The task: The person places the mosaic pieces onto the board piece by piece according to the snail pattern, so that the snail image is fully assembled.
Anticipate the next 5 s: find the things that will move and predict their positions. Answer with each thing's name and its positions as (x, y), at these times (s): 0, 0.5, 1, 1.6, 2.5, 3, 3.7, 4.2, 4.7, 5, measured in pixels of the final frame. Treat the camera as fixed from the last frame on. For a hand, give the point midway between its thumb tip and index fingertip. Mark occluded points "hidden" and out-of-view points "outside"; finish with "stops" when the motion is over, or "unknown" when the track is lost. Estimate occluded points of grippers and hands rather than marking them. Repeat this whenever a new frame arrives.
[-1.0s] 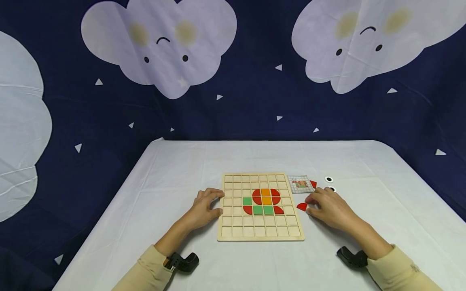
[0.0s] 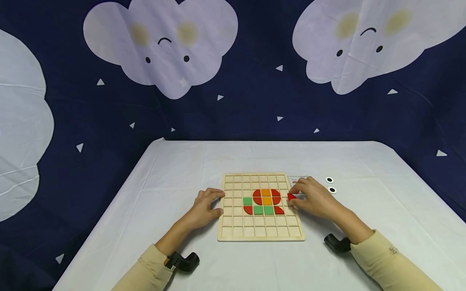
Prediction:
red quarter-circle mosaic piece: (291, 196) (254, 187) (245, 189) (245, 191) stops
right hand: (290, 199) (254, 190) (245, 193) (245, 194) (287, 177) (312, 180) (322, 186) stops

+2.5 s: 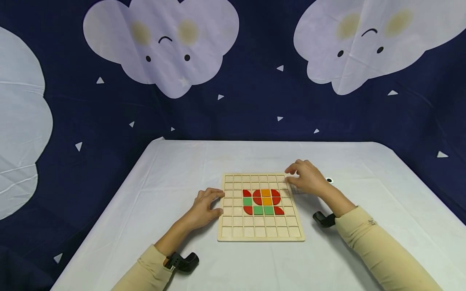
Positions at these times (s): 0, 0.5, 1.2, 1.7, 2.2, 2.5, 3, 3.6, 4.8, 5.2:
red quarter-circle mosaic piece: (314, 185) (314, 185) (318, 188) (317, 185) (317, 187) (316, 185) (278, 181) (239, 187) (238, 193) (238, 193)
right hand: (287, 177) (312, 180) (322, 186) (318, 185) (320, 188) (320, 185) (280, 182) (241, 189) (240, 193) (270, 178)

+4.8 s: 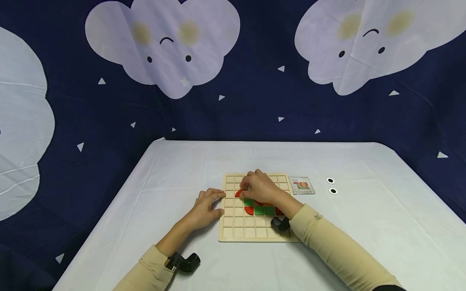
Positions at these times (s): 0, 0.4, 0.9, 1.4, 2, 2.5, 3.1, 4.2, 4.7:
black and white eye piece: (333, 191) (333, 191) (333, 191) (333, 191) (334, 191) (314, 185) (264, 181) (248, 185) (248, 186)
right hand: (241, 193) (271, 178) (323, 181) (333, 190) (334, 192) (316, 185) (264, 183) (247, 187) (250, 183)

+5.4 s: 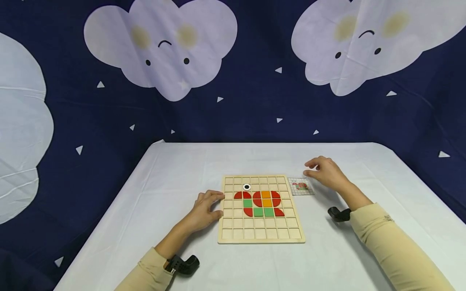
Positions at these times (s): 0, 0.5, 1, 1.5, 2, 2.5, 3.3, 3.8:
black and white eye piece: (329, 181) (329, 181) (329, 180) (329, 180) (296, 175) (251, 180) (237, 187) (238, 187)
right hand: (306, 169) (326, 177) (329, 182) (329, 181) (297, 176) (252, 181) (236, 187) (237, 188)

